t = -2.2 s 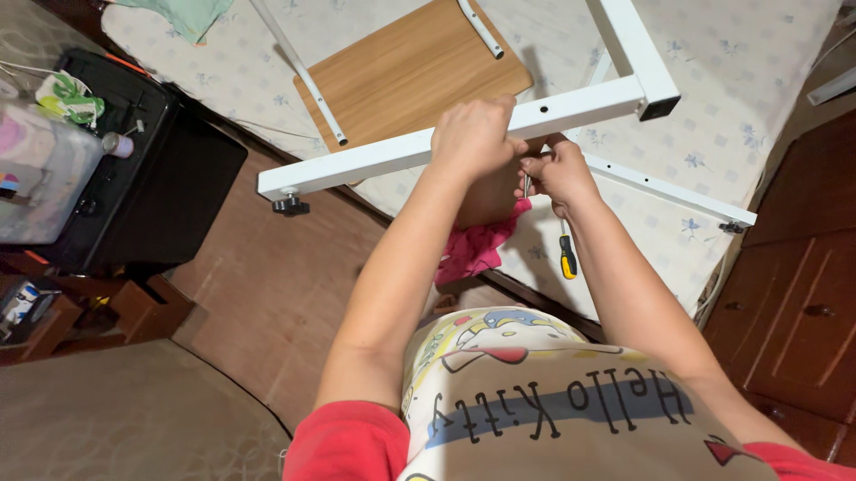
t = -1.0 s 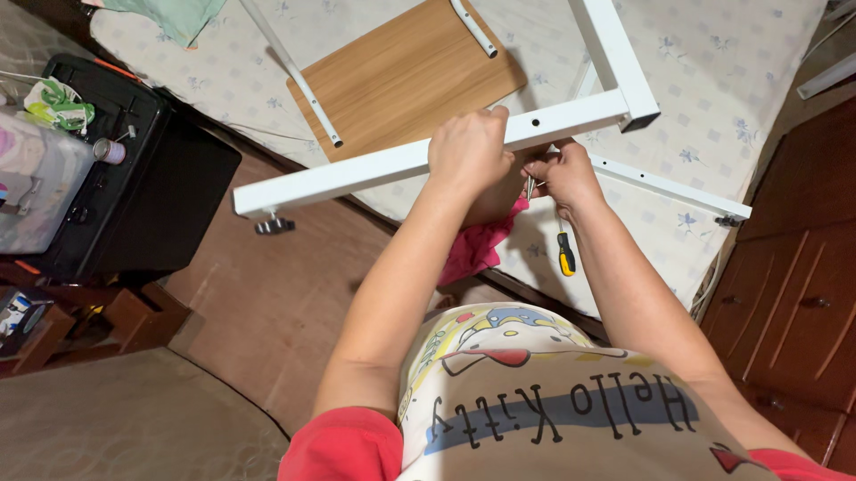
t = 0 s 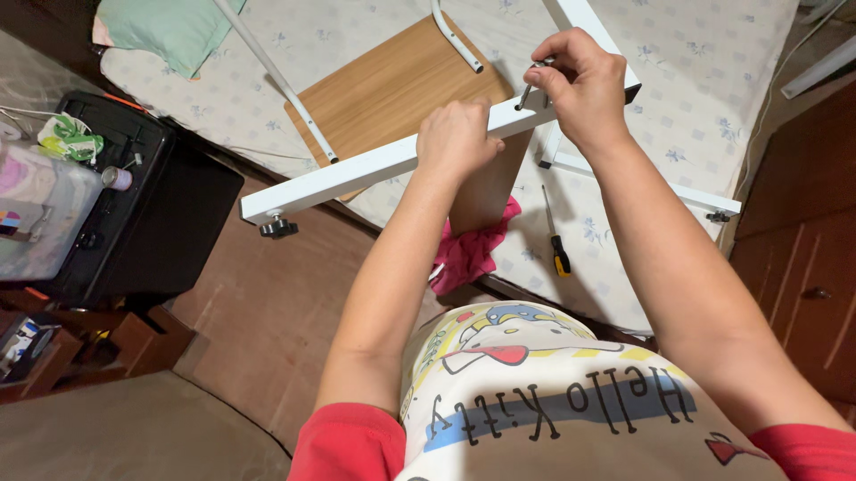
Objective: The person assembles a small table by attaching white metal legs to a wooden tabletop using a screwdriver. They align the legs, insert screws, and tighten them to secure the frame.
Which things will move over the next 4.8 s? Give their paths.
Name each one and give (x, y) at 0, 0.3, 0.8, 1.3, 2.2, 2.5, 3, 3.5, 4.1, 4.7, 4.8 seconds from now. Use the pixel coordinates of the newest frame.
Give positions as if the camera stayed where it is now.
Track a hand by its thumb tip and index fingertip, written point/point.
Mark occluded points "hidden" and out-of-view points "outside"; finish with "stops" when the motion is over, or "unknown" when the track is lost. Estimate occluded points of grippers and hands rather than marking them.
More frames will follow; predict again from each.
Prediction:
white metal T-shaped table leg with black knob: (492, 122) (493, 123) (492, 121) (490, 120) (494, 120) (494, 117) (493, 121) (496, 121) (496, 118) (462, 132) (462, 130)
left hand: (498, 147)/(480, 121) (504, 148)/(482, 123) (504, 146)/(479, 125) (503, 144)/(483, 120) (501, 147)/(480, 122) (497, 144)/(482, 119) (494, 143)/(486, 114) (494, 144)/(484, 121) (496, 146)/(484, 117) (431, 165)/(415, 140) (430, 165)/(413, 142)
right hand: (535, 68)/(541, 56) (520, 75)/(529, 56) (508, 81)/(510, 65) (512, 102)/(514, 85) (517, 95)/(521, 91) (518, 98)/(525, 92) (515, 105)/(529, 95) (525, 105)/(520, 88) (539, 130)/(530, 106) (542, 101)/(531, 60) (509, 35)/(507, 24)

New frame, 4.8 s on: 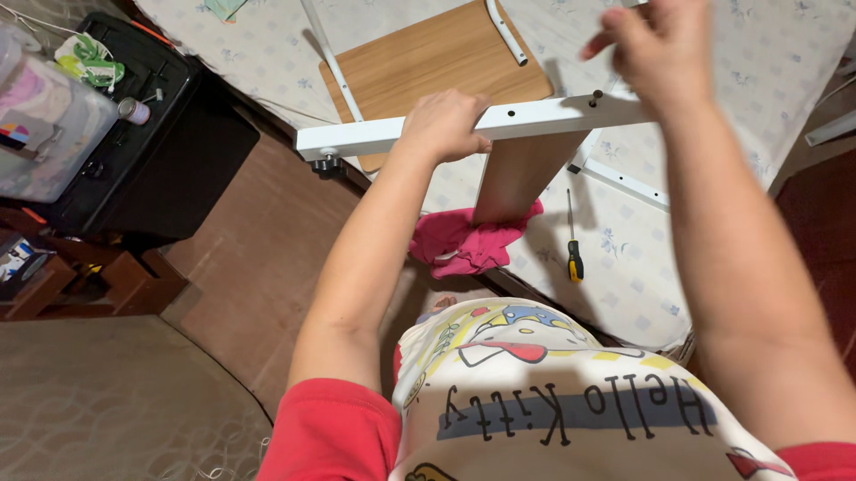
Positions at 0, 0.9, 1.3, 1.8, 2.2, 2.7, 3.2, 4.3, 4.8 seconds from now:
white metal T-shaped table leg with black knob: (524, 119) (499, 120) (504, 116) (501, 115) (506, 112) (504, 112) (502, 114) (504, 119) (509, 126)
silver screw: hidden hidden (509, 94) (508, 99) (510, 99) (509, 95) hidden hidden (491, 110)
right hand: (597, 27)/(596, 17) (490, 87)/(492, 81) (517, 87)/(508, 79) (515, 87)/(516, 75) (510, 87)/(513, 77) (515, 79)/(519, 70) (512, 98)/(516, 88) (506, 112)/(516, 99) (579, 163)/(591, 166)

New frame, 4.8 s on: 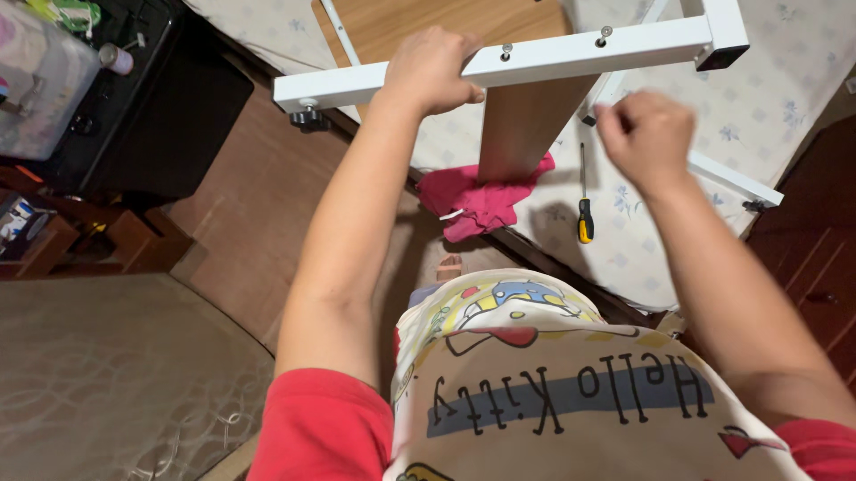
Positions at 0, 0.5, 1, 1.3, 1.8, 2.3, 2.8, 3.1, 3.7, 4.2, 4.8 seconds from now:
white metal T-shaped table leg with black knob: (522, 61) (517, 51) (512, 39) (509, 46) (516, 45) (518, 47) (562, 34) (562, 21) (557, 7) (561, 13) (547, 36)
narrow wooden board: (526, 128) (539, 98) (538, 104) (524, 110) (527, 92) (532, 95) (551, 91) (560, 73) (566, 59) (552, 82) (534, 108)
yellow and black screwdriver: (584, 200) (584, 200) (584, 200) (584, 200) (584, 200) (584, 200) (584, 200) (584, 200) (581, 216) (627, 128) outside
silver screw: (605, 35) (605, 35) (605, 35) (605, 35) (605, 35) (605, 35) (605, 35) (605, 35) (605, 35) (605, 35) outside
left hand: (479, 96)/(467, 63) (463, 82)/(439, 55) (483, 73)/(459, 31) (472, 91)/(458, 53) (480, 86)/(466, 51) (488, 93)/(468, 45) (566, 62)/(542, 39) (561, 53)/(531, 31) (558, 37)/(533, 8) (563, 40)/(539, 21) (548, 56)/outside
right hand: (601, 109)/(615, 112) (569, 59)/(578, 42) (559, 82)/(559, 55) (548, 96)/(548, 74) (566, 116)/(584, 105) (585, 65)/(595, 19) (579, 63)/(593, 8) (657, 54)/(651, 48) (565, 241)/(569, 223) (648, 123)/(676, 91) outside

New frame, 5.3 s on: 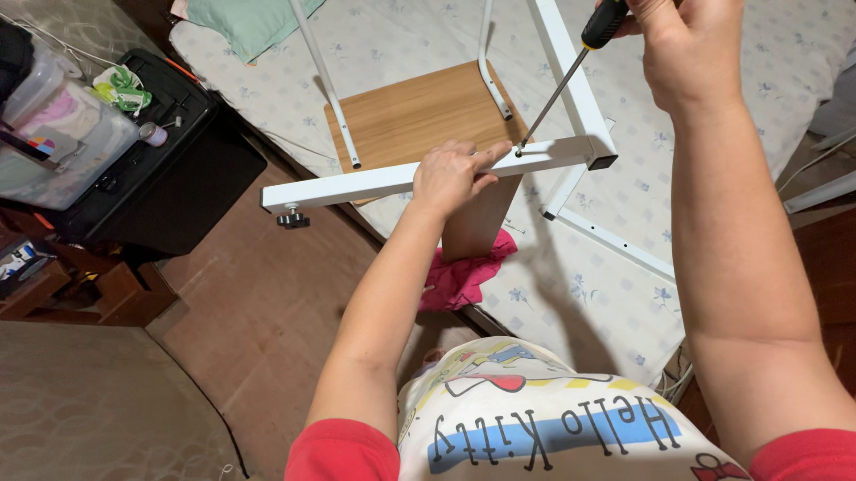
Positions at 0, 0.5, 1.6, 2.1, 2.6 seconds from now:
yellow and black screwdriver: (593, 40) (591, 34) (589, 37) (593, 32) (566, 33)

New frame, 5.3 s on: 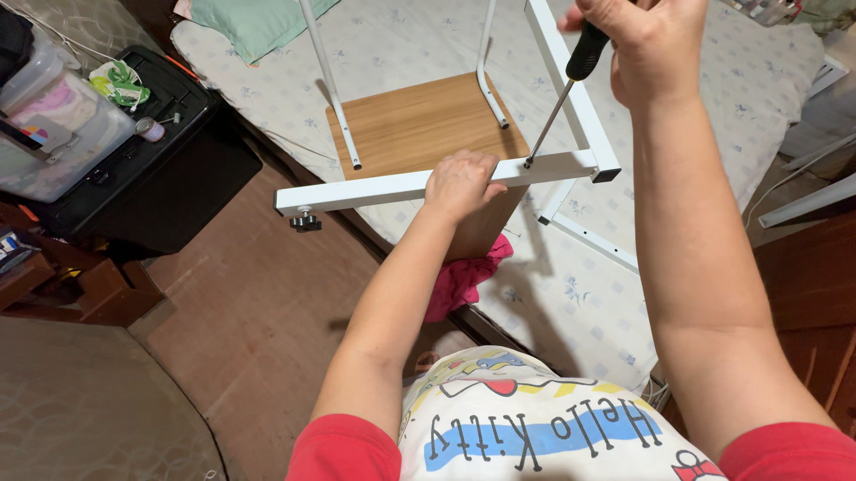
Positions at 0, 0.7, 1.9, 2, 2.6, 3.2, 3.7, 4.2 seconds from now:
yellow and black screwdriver: hidden (564, 71) (577, 73) (576, 76) (576, 66) (571, 51) (577, 55) (576, 65)
silver screw: hidden (521, 164) (530, 166) stops

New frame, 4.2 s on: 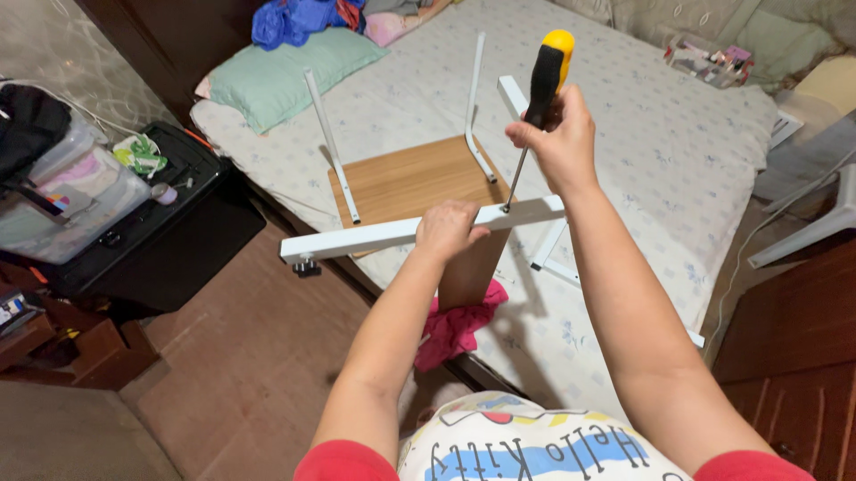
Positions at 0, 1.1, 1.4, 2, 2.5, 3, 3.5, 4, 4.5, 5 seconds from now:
yellow and black screwdriver: (532, 126) (538, 123) (523, 137) (548, 133) (545, 145) (548, 142) (551, 137) (548, 144) (545, 140) (547, 138)
right hand: (514, 128)/(533, 106) (522, 131)/(537, 110) (532, 137)/(520, 113) (544, 138)/(544, 108) (555, 138)/(543, 112) (555, 128)/(549, 108) (552, 124)/(547, 99) (545, 133)/(543, 106) (538, 129)/(546, 108) (534, 135)/(546, 110)

